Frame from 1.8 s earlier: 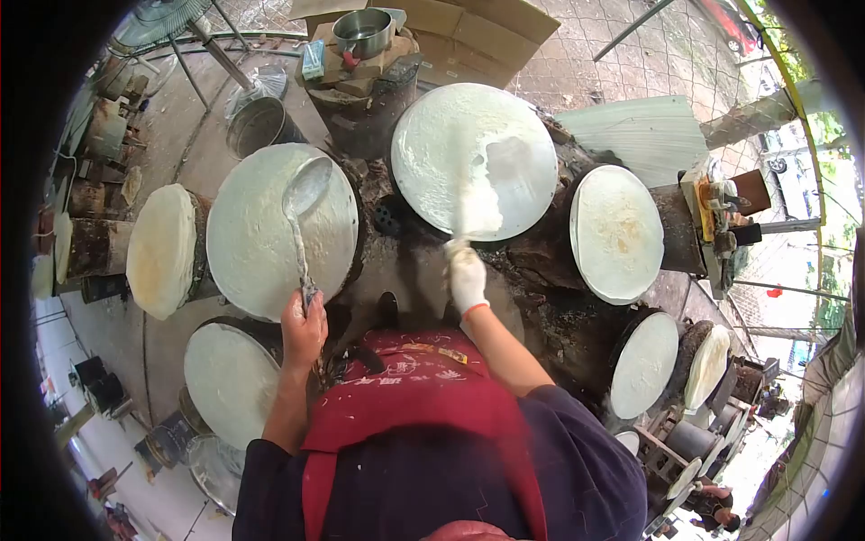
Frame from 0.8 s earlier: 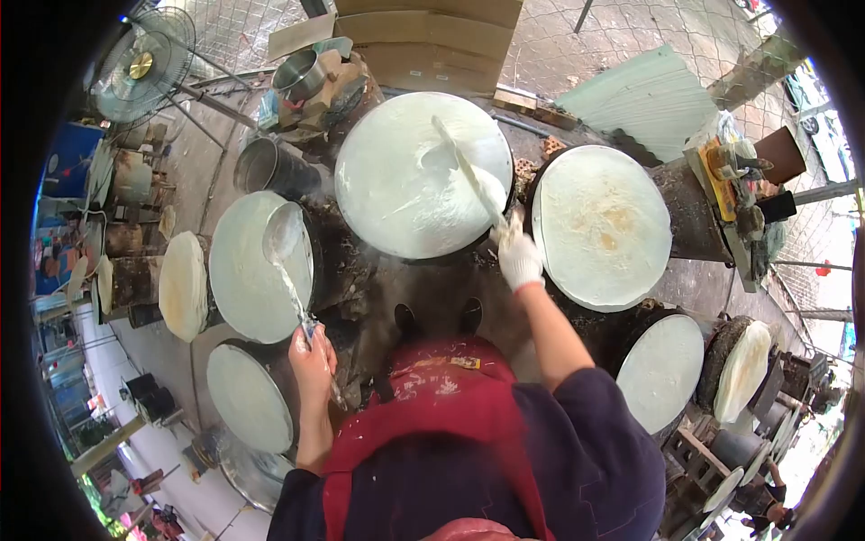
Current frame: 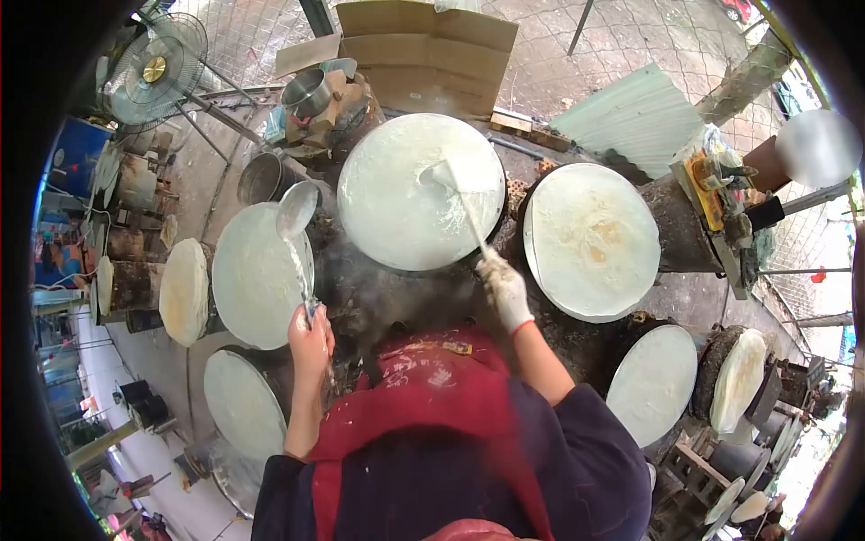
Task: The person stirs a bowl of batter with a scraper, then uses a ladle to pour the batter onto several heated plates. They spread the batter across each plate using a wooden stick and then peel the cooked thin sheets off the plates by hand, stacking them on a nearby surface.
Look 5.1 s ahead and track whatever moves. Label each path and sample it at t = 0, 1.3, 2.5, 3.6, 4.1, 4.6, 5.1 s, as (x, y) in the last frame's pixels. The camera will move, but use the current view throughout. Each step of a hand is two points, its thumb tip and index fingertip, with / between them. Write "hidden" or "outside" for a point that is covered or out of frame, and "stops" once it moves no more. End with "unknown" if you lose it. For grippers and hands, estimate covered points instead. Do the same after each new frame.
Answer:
metal ladle: (299, 264) (371, 254) (377, 340) (263, 501) (238, 493) (220, 468) (223, 476)
flat wooden spreading stick: (466, 210) (410, 240) (680, 228) (118, 271) (233, 190) (247, 190) (225, 200)
thin round sheet with browned center: (593, 241) (593, 241) (595, 239) (212, 314) (266, 277) (266, 276) (256, 280)
left hand: (320, 305)/(323, 315) (383, 262)/(385, 270) (357, 382)/(383, 379) (279, 516)/(279, 508) (251, 509)/(247, 501) (234, 488)/(229, 478) (236, 494)/(230, 484)
right hand: (490, 261)/(486, 258) (437, 304)/(435, 295) (646, 275)/(667, 275) (159, 294)/(159, 284) (260, 218)/(265, 211) (274, 233)/(287, 194) (258, 232)/(261, 220)

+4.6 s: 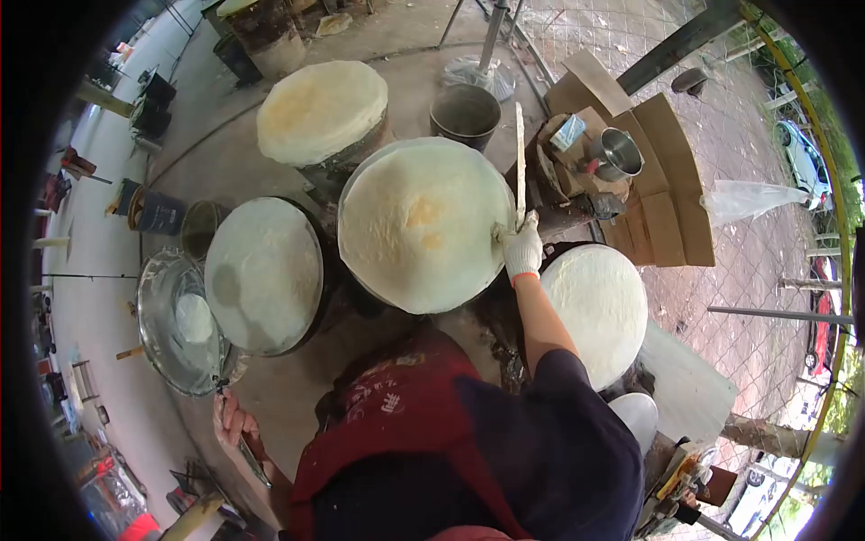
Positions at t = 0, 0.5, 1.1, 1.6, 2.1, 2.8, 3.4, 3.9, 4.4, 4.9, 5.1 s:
metal ladle: (214, 368) (202, 366) (199, 381) (185, 383) (177, 380) (169, 404) (172, 373) (173, 362) (198, 340) (203, 378) (196, 401)
flat wooden spreading stick: (520, 165) (509, 153) (497, 143) (325, 73) outside (230, 155) (179, 344) (176, 365) (181, 354) (188, 396) (189, 418)
thin round sheet with browned center: (427, 225) (427, 224) (430, 225) (381, 211) (354, 72) (313, 111) (321, 108) stops
left hand: (214, 402)/(223, 395) (202, 396)/(209, 389) (202, 409)/(208, 401) (185, 404)/(189, 397) (184, 399)/(189, 395) (179, 431)/(182, 429) (177, 374)/(180, 376) (177, 370)/(179, 377) (193, 347)/(195, 349) (205, 381)/(208, 390) (197, 403)/(201, 408)
right hand: (497, 229)/(538, 216) (501, 222)/(508, 212) (489, 215)/(495, 209) (354, 184)/(365, 163) (274, 18)/(280, 12) (266, 149)/(265, 127) (189, 359)/(194, 363) (186, 380)/(189, 384) (185, 373)/(188, 379) (195, 417)/(199, 426) (199, 442)/(204, 447)

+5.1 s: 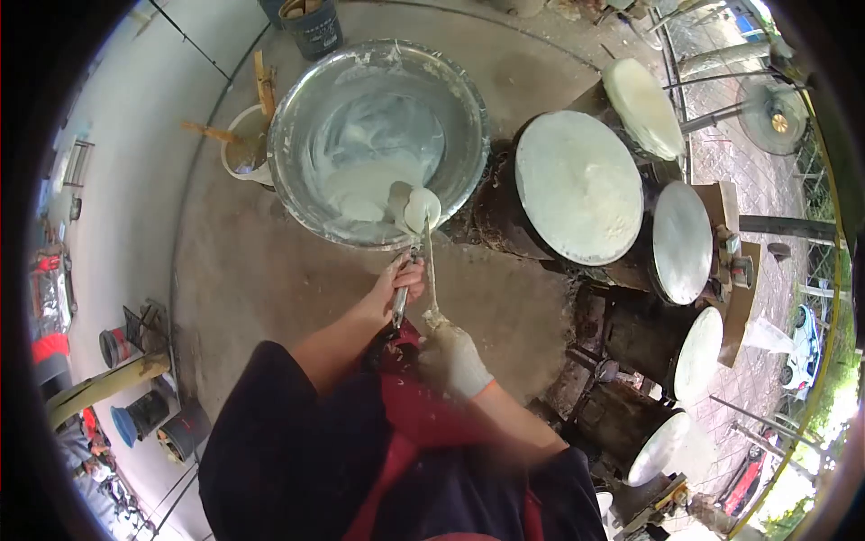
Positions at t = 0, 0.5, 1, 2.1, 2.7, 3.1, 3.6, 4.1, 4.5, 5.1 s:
metal ladle: (412, 249) (370, 192) (379, 197) (317, 275) (332, 140) (598, 263) (736, 274) (712, 223) (716, 204) (701, 207)
flat wooden spreading stick: (431, 268) (492, 266) (456, 210) (361, 316) (543, 351) (622, 354) (701, 322) (711, 279) (715, 265) (714, 250)
left hand: (408, 252)/(418, 262) (337, 215)/(361, 243) (361, 207)/(352, 209) (302, 272)/(310, 286) (332, 163)/(344, 188) (582, 258)/(578, 282) (734, 275)/(727, 285) (705, 242)/(698, 237) (708, 225)/(703, 227) (694, 239)/(690, 245)
right hand: (433, 314)/(425, 325) (492, 393)/(507, 369) (427, 305)/(448, 289) (373, 406)/(380, 389) (486, 423)/(509, 409) (565, 411)/(579, 403) (678, 368)/(680, 360) (696, 306)/(694, 304) (703, 293)/(699, 289) (712, 284)/(707, 280)

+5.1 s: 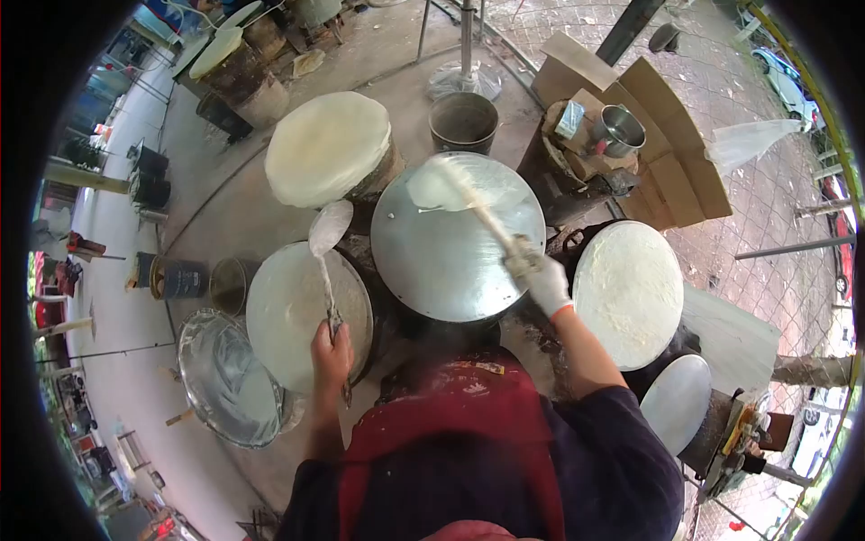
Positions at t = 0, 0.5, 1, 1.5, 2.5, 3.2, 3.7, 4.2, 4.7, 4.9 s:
metal ladle: (326, 277) (339, 304) (345, 328) (354, 268) (294, 328) (323, 360) (362, 359) (363, 365) (416, 308) (450, 240)
flat wooden spreading stick: (482, 212) (471, 196) (441, 228) (462, 244) (389, 266) (487, 259) (503, 274) (500, 180) (539, 254) (519, 254)
left hand: (342, 325)/(344, 338) (364, 342)/(366, 354) (370, 362)/(372, 374) (365, 297)/(355, 301) (312, 374)/(313, 381) (345, 400)/(346, 409) (387, 397)/(388, 407) (390, 407)/(393, 415) (431, 352)/(430, 363) (455, 265)/(453, 276)
right hand: (515, 258)/(512, 253) (518, 244)/(514, 236) (506, 257)/(498, 245) (524, 237)/(512, 230) (398, 324)/(404, 324) (500, 316)/(503, 320) (524, 319)/(530, 311) (527, 215)/(540, 207) (556, 307)/(550, 303) (547, 307)/(541, 302)

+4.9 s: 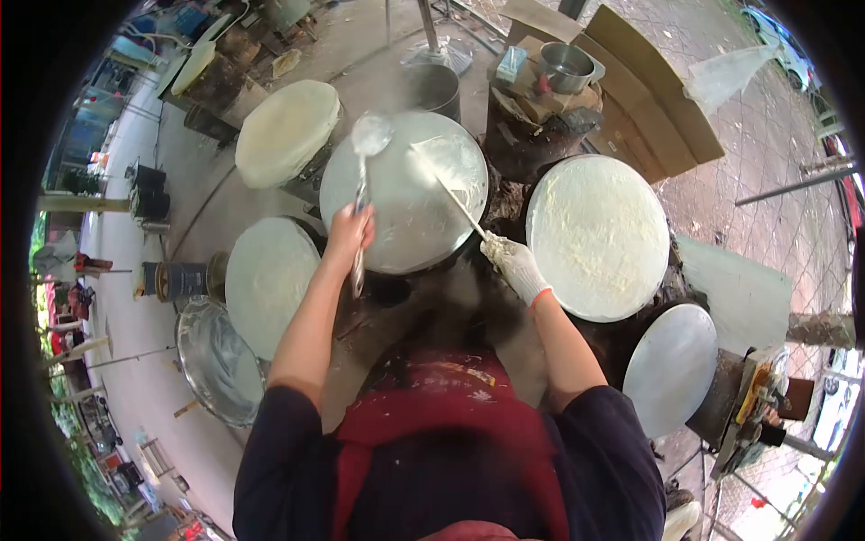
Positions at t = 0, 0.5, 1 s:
metal ladle: (362, 183) (363, 228) (333, 190)
flat wooden spreading stick: (450, 193) (439, 213) (388, 244)
left hand: (370, 207)/(371, 218) (375, 241)/(374, 247) (324, 216)/(336, 230)
right hand: (488, 246)/(483, 243) (446, 282)/(447, 276) (423, 290)/(423, 286)

